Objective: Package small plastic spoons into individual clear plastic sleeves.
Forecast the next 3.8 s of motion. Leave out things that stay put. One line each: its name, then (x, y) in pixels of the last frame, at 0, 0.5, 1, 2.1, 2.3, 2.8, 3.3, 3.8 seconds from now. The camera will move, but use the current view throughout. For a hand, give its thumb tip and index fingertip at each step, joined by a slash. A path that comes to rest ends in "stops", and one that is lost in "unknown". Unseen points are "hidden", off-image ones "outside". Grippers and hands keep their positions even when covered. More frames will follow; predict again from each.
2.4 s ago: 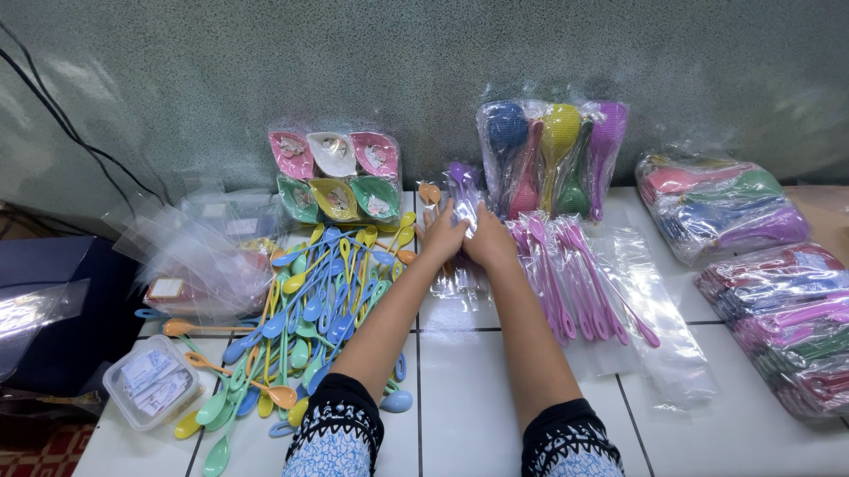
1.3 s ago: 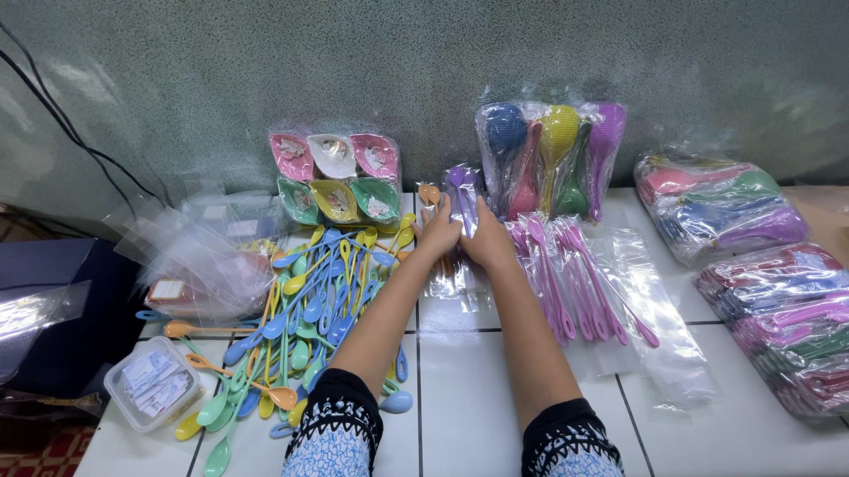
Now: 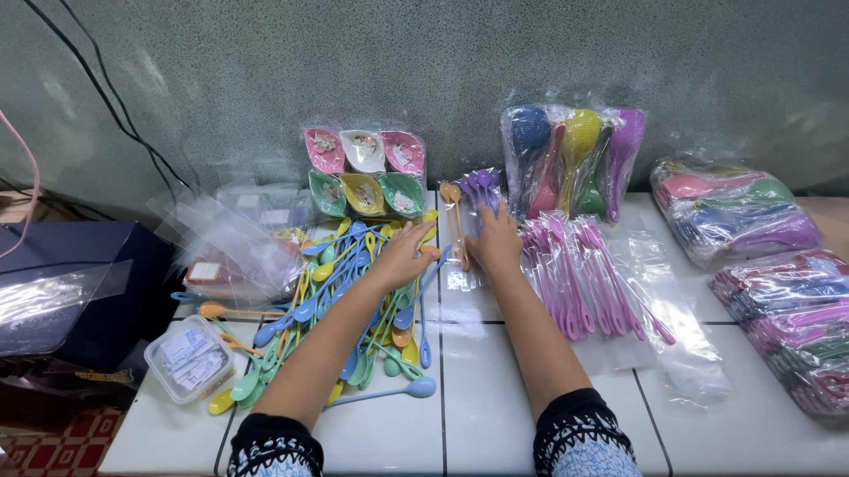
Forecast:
left hand: (437, 254)/(435, 222) (476, 220)/(466, 210) (500, 213)/(470, 209) (491, 218)/(469, 204) (491, 214)/(465, 200) (484, 215)/(471, 205) (488, 218)/(468, 206) (486, 220)/(463, 207)
right hand: (470, 239)/(479, 208) (482, 235)/(497, 202) (476, 235)/(508, 203) (499, 214)/(506, 202) (486, 192)/(500, 185) (481, 197)/(503, 192) (480, 193)/(492, 203) (494, 196)/(504, 190)

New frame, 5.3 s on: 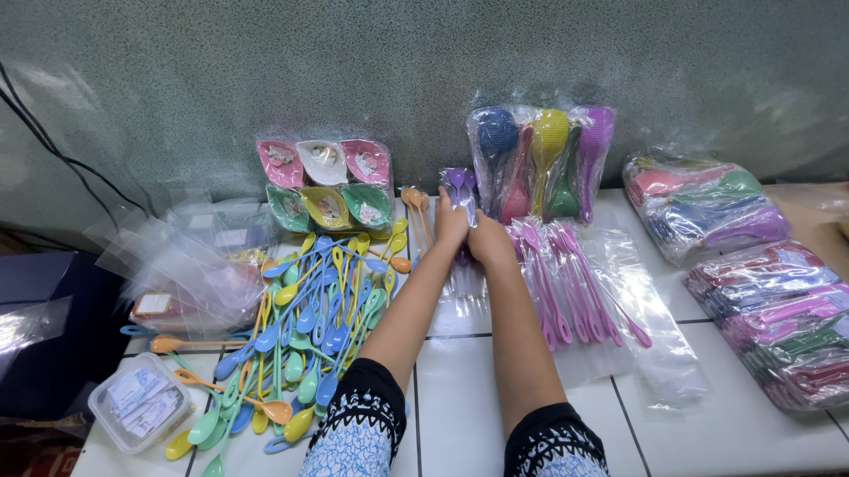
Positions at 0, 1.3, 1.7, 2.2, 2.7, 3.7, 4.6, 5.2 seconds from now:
bundle of sleeved purple spoons: (463, 212) (468, 231) stops
sleeved orange spoons: (422, 224) (420, 227) (423, 228) (424, 229) (423, 229) (422, 226) (427, 228) (441, 236)
left hand: (458, 211)/(440, 188) (434, 244)/(423, 218) (428, 231)/(418, 206) (429, 229)/(419, 213) (423, 227)/(419, 209) (419, 222)/(415, 206) (433, 225)/(421, 206) (415, 298)/(416, 251)
right hand: (472, 228)/(478, 212) (465, 214)/(477, 196) stops

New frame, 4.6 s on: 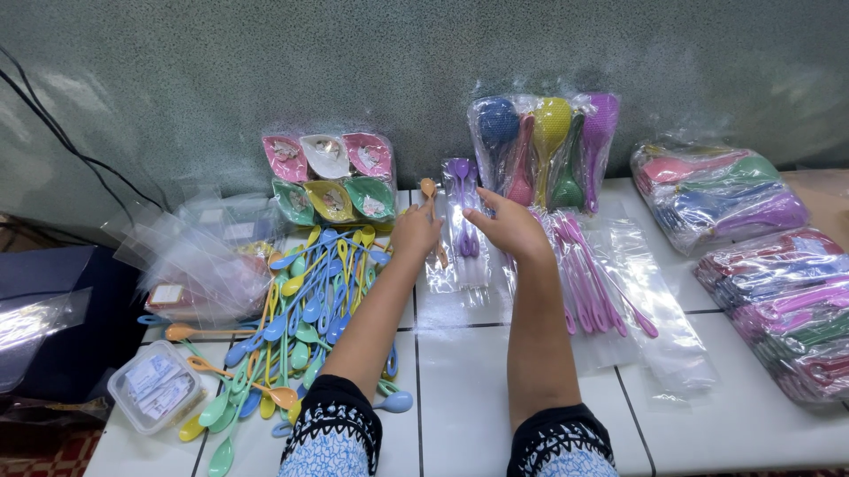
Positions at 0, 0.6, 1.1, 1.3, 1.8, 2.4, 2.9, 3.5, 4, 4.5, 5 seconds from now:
pile of loose colorful spoons: (313, 307) (328, 303) (338, 306) (338, 306) (334, 313) (350, 313) (343, 317) (337, 323) stops
clear plastic sleeve: hidden hidden hidden hidden hidden (674, 276) (672, 253) (549, 249) (460, 303) (463, 304) (456, 299)
left hand: (443, 220)/(431, 200) (425, 291)/(425, 245) (398, 329)/(385, 286) (400, 319)/(386, 279) (402, 300)/(386, 259) (367, 291)/(351, 254) (416, 328)/(405, 285) (420, 322)/(400, 278) (421, 318)/(418, 291) (418, 327)/(417, 299) (401, 306)/(397, 287)
right hand: (466, 213)/(479, 190) (471, 213)/(481, 191) (569, 180)/(582, 170) (633, 207)/(651, 204) (659, 264)/(655, 272) (670, 258)/(674, 259) (676, 234)/(687, 238) (547, 250)/(548, 243) (520, 270)/(488, 255) (518, 262)/(509, 254) (542, 250)/(518, 240)

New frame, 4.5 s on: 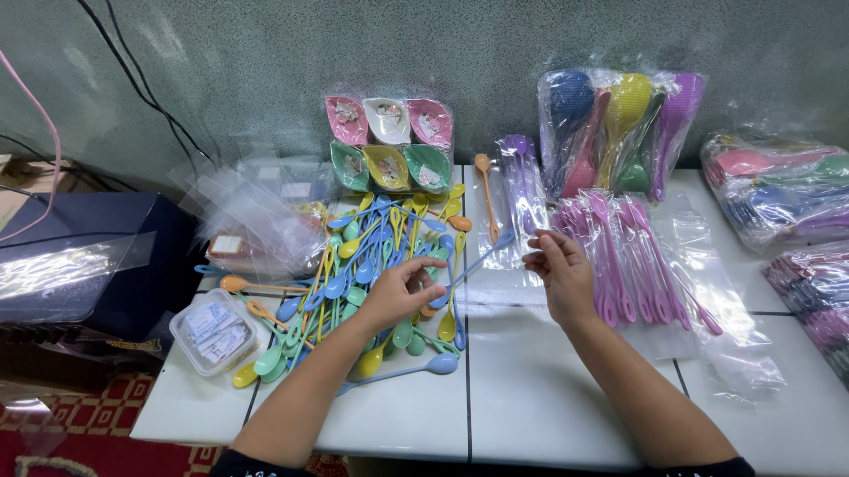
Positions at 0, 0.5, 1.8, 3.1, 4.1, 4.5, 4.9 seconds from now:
clear plastic sleeve: (488, 274) (482, 269) (515, 305) (513, 302) (513, 297) (518, 285) (522, 294)
orange long-handled spoon: hidden hidden hidden (326, 225) (353, 209) (382, 226) (402, 254)
left hand: (444, 292)/(444, 266) (429, 271)/(426, 253) (382, 249)/(350, 223) (348, 248)/(341, 213) (348, 224)/(354, 193) (380, 237)/(370, 203) (399, 243)/(388, 211)
right hand: (546, 239)/(537, 231) (571, 229)/(547, 218) (465, 281)/(463, 277) (463, 280)/(463, 276) (471, 272)/(469, 268) (485, 267)/(490, 250) (484, 269)/(481, 259)

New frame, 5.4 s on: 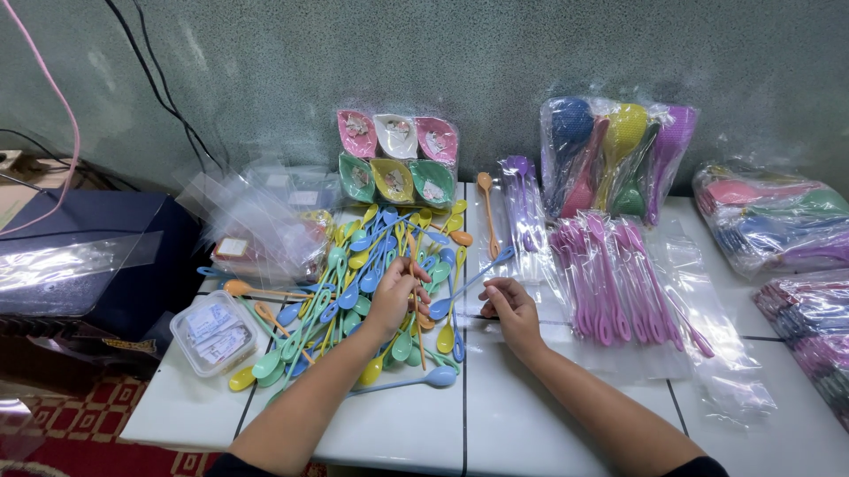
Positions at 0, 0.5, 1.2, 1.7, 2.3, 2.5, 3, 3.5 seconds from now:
left hand: (415, 280)/(422, 272) (417, 286)/(422, 279) (454, 299)/(428, 285) (460, 301)/(437, 291) (456, 295)/(425, 292) (456, 292)/(425, 290) (453, 291)/(423, 288) (438, 277)/(427, 281)
right hand: (492, 286)/(486, 284) (492, 287)/(487, 283) (488, 289)/(484, 284) (477, 298)/(474, 292) (490, 293)/(484, 292) (490, 295)/(483, 294) (484, 301)/(481, 286) (476, 300)/(470, 296)

